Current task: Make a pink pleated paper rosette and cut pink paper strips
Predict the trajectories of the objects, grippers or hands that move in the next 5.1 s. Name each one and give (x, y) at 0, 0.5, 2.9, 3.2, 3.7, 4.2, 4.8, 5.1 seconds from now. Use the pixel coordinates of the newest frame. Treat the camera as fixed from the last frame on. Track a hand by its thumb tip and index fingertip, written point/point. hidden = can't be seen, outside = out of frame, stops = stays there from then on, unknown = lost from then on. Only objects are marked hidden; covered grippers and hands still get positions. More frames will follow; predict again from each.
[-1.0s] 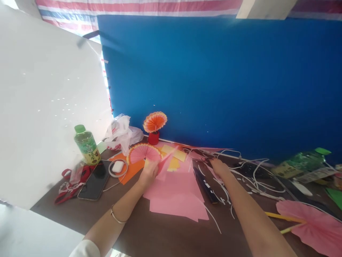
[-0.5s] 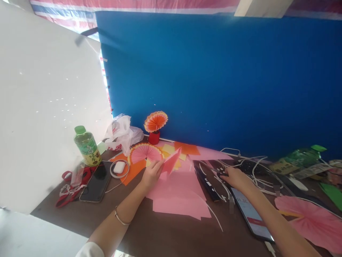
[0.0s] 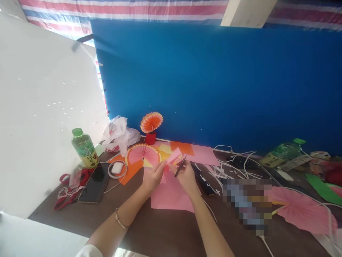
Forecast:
black-handled scissors: (180, 167) (200, 164) (183, 179) (191, 176) (190, 173) (180, 178) stops
pink paper sheet: (172, 158) (174, 163) hidden (170, 152) (167, 153) (168, 155) stops
left hand: (161, 168)/(166, 161) (155, 160)/(155, 161) unknown
right hand: (172, 166)/(178, 163) (191, 164)/(195, 164) (188, 175)/(182, 191) (197, 170)/(189, 187) (193, 167)/(187, 180) (181, 175)/(182, 185) stops

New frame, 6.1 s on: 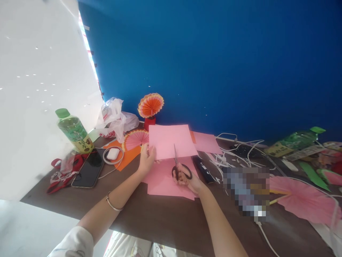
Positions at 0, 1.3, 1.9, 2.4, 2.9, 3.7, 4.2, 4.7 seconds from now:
black-handled scissors: (177, 164) (177, 167) (177, 167) (183, 167) (189, 168) (188, 171) (180, 167) (180, 164)
pink paper sheet: (170, 141) (162, 141) (161, 141) (160, 141) (165, 138) (165, 138) (170, 142) hidden
right hand: (178, 163)/(177, 172) (175, 162)/(176, 175) (175, 163)/(175, 176) (184, 164)/(182, 179) (194, 163)/(191, 181) (191, 169)/(192, 176) (179, 165)/(180, 174) (181, 163)/(181, 171)

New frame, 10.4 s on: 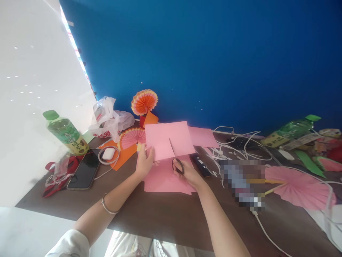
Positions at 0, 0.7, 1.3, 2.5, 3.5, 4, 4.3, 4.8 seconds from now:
black-handled scissors: (176, 159) (177, 164) (178, 163) (189, 162) (175, 162) (179, 160) stops
pink paper sheet: (166, 140) (159, 141) (160, 143) (168, 150) (162, 154) (164, 151) stops
left hand: (155, 147)/(152, 146) (155, 147)/(152, 147) (157, 148)/(154, 148) (164, 155)/(163, 151) (156, 150)/(153, 155) (156, 150)/(152, 157) stops
right hand: (173, 159)/(176, 171) (172, 159)/(177, 170) (175, 158)/(177, 169) (186, 156)/(176, 152) (173, 158)/(173, 171) (176, 157)/(174, 165) (177, 158)/(172, 164) (176, 159)/(177, 166)

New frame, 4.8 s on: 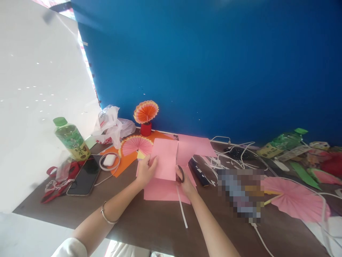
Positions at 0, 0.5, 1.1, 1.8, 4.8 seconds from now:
left hand: (157, 158)/(150, 166) (157, 158)/(151, 166) (157, 157)/(151, 165) (158, 159)/(153, 166) (161, 159)/(160, 164)

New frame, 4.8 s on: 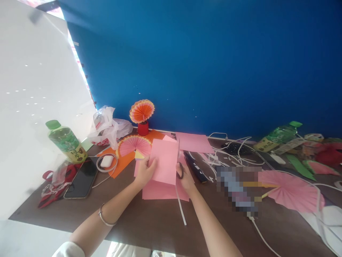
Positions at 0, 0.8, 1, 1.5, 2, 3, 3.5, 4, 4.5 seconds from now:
black-handled scissors: (179, 166) (181, 163) (183, 161) (185, 160) (186, 160) (176, 154) stops
pink paper sheet: (164, 161) (162, 161) (158, 157) (167, 165) (155, 154) (158, 156) (160, 158) (165, 164) (166, 166)
left hand: (157, 158)/(157, 163) (156, 158)/(154, 163) (152, 156)/(151, 161) (159, 162)/(159, 165) (149, 155)/(150, 155) (154, 159)/(153, 152) (152, 163)/(152, 151) (158, 161)/(158, 162) (158, 161)/(159, 164)

